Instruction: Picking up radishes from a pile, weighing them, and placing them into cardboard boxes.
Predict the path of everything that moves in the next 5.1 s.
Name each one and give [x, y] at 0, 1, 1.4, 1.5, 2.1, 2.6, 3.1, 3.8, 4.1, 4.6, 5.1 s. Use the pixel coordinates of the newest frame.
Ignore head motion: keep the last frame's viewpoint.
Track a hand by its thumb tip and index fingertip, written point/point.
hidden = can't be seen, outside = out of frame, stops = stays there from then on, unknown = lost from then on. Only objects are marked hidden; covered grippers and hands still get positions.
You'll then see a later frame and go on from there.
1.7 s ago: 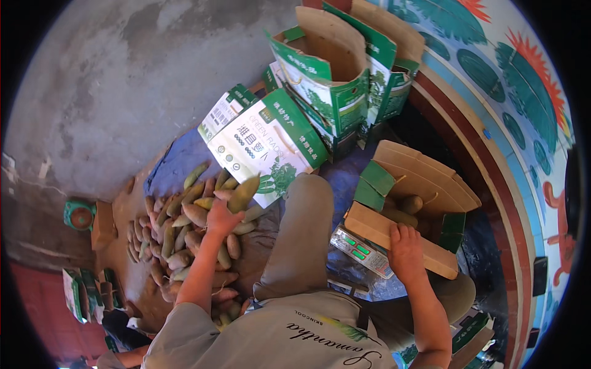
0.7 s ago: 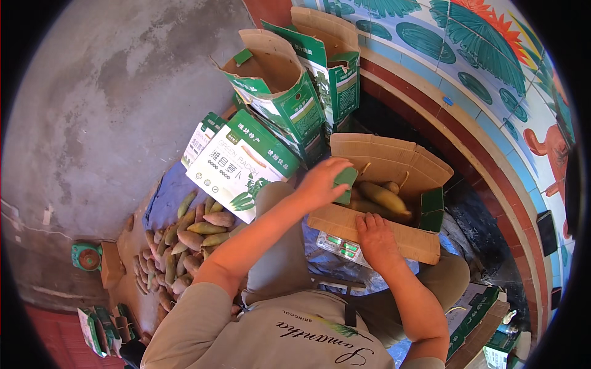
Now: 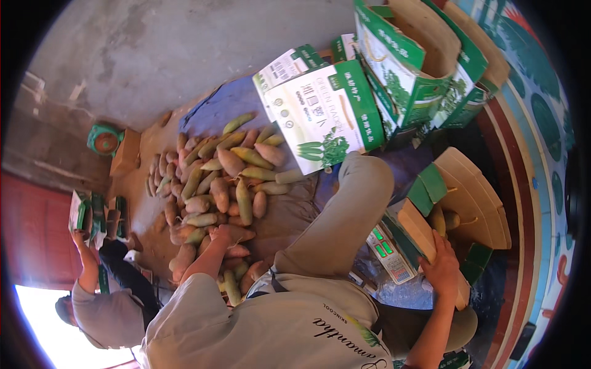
long dusty green radish: hidden hidden [266, 191] [274, 171] [440, 176] [450, 250] stops
left hand: [237, 239]/[233, 230] [229, 250]/[225, 252] [247, 183]/[253, 191] [256, 163]/[261, 173] [422, 129]/[415, 154] [463, 202]/[461, 208] [317, 156]/[319, 153] [240, 259]/[243, 252] [247, 258]/[241, 243] [243, 250]/[231, 235] [235, 259]/[228, 249]
right hand: [425, 261]/[438, 231] [424, 263]/[441, 229] [418, 262]/[439, 231] [416, 261]/[437, 231] [422, 257]/[431, 234] [422, 256]/[431, 236] [422, 263]/[435, 238] [432, 261]/[442, 239] [433, 260]/[443, 238] [440, 253]/[443, 238] [453, 241]/[448, 247]

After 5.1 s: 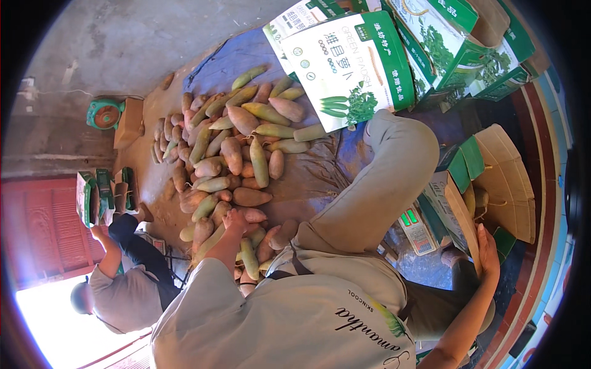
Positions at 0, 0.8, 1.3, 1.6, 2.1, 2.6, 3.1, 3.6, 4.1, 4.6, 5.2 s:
brownish-green radish: hidden hidden hidden hidden [275, 117] [482, 138] [480, 210] stops
left hand: [251, 224]/[243, 213] [234, 222]/[233, 205] [229, 232]/[226, 220] [236, 228]/[232, 218] [288, 129]/[270, 108] [509, 160]/[512, 122] [492, 192]/[493, 182] [364, 96]/[368, 93] [262, 179]/[260, 176] [259, 213]/[259, 205] [269, 214]/[264, 200]
right hand: [484, 224]/[475, 227] [479, 228]/[475, 226] [477, 227]/[474, 226] [477, 230]/[477, 225] [460, 238]/[472, 223] [443, 245]/[465, 224] [443, 250]/[462, 227] [465, 241]/[476, 229] [498, 233]/[503, 233] [504, 230]/[506, 227] unknown

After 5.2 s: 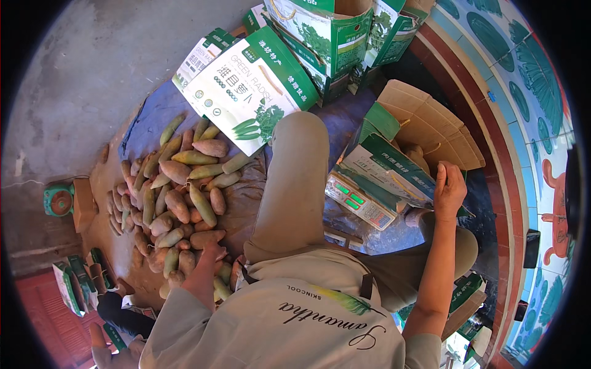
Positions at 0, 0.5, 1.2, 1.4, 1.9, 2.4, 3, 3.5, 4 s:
green cardboard box with smooth flaps: [410, 159] [410, 159] [410, 159] [410, 159] [410, 159] [410, 159] [404, 154] [404, 145] [462, 194]
left hand: [229, 251]/[220, 240] [223, 264]/[223, 254] [230, 258]/[224, 249] [229, 258]/[221, 249] [226, 253]/[220, 243] [227, 252]/[223, 241] [216, 183]/[210, 174] [372, 153]/[383, 137] [447, 179]/[447, 173]

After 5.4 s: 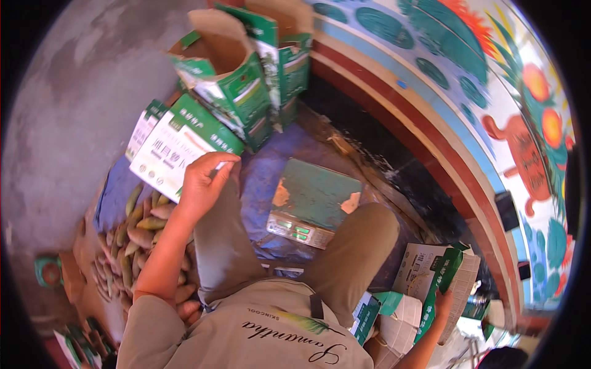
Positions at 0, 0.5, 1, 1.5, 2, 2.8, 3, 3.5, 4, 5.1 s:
green cardboard box with torn flaps: [434, 288] [379, 184] [331, 182] [334, 176] stops
left hand: [234, 167]/[238, 160] [179, 203]/[180, 197] [177, 228]/[176, 223] [189, 235]/[186, 230] [195, 244]/[193, 240] [198, 245]/[198, 242] [199, 237]/[198, 234] [205, 261]/[206, 260] [207, 281]/[208, 282] [196, 308]/[186, 303]
right hand: [438, 291]/[441, 290] [413, 206]/[414, 201] [358, 186]/[352, 175] [415, 238]/[416, 240] [397, 260]/[398, 261] [402, 275]/[406, 276] [411, 280]/[415, 281] [305, 263]/[309, 244] outside [190, 347]/[183, 341]

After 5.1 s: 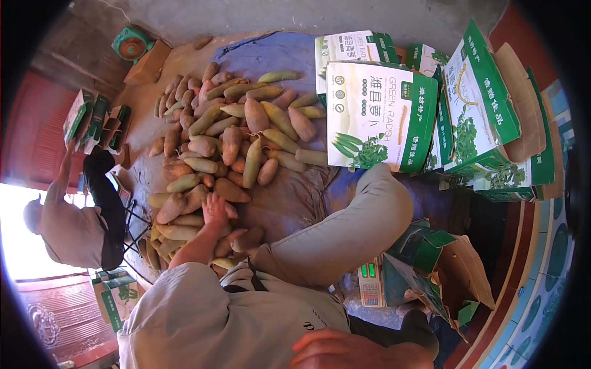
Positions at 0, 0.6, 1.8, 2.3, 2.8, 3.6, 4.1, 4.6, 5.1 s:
reddish-brown radish: [172, 208] [178, 205] [335, 145] [480, 297] [442, 284] hidden hidden hidden hidden
left hand: [233, 211]/[231, 197] [198, 200]/[194, 187] [279, 113]/[282, 94] [462, 244]/[466, 227] [442, 275]/[444, 261] [428, 274]/[434, 264] [446, 272]/[450, 267] [346, 153]/[348, 150] [252, 213]/[254, 204]
right hand: outside outside [427, 295]/[435, 290] [421, 291]/[418, 287] [417, 286]/[416, 282] [416, 291]/[414, 288] [423, 289]/[425, 286] [418, 298]/[426, 294] [429, 304]/[433, 300]

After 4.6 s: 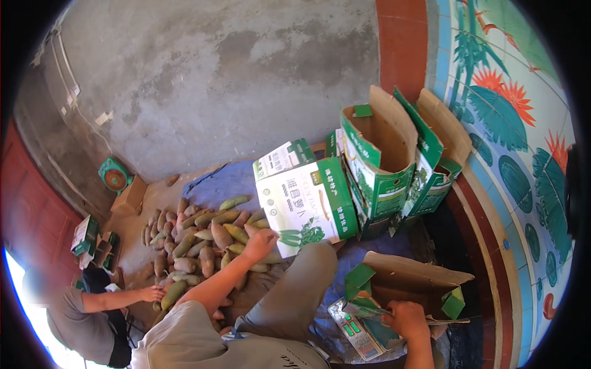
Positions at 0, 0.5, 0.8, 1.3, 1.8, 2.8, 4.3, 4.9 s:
green cardboard box with torn flaps: [406, 295] [399, 297] [400, 297] [394, 292] [391, 287] [403, 296] [405, 293] [400, 288]
blunt-ended green radish: [272, 258] [272, 258] [272, 258] [272, 258] [273, 261] [256, 246] hidden hidden
left hand: [277, 241]/[278, 239] [233, 314]/[232, 308] [241, 300]/[238, 288] [265, 266]/[263, 254] [268, 272]/[265, 264] [248, 261]/[247, 263] [279, 241]/[281, 236] [226, 317]/[219, 313]
right hand: [384, 318]/[392, 312] [400, 317]/[403, 313] [403, 317]/[406, 312] [404, 319]/[407, 311] [403, 318]/[405, 307] [394, 319]/[396, 312] [400, 310]/[404, 308] [419, 305]/[423, 303]

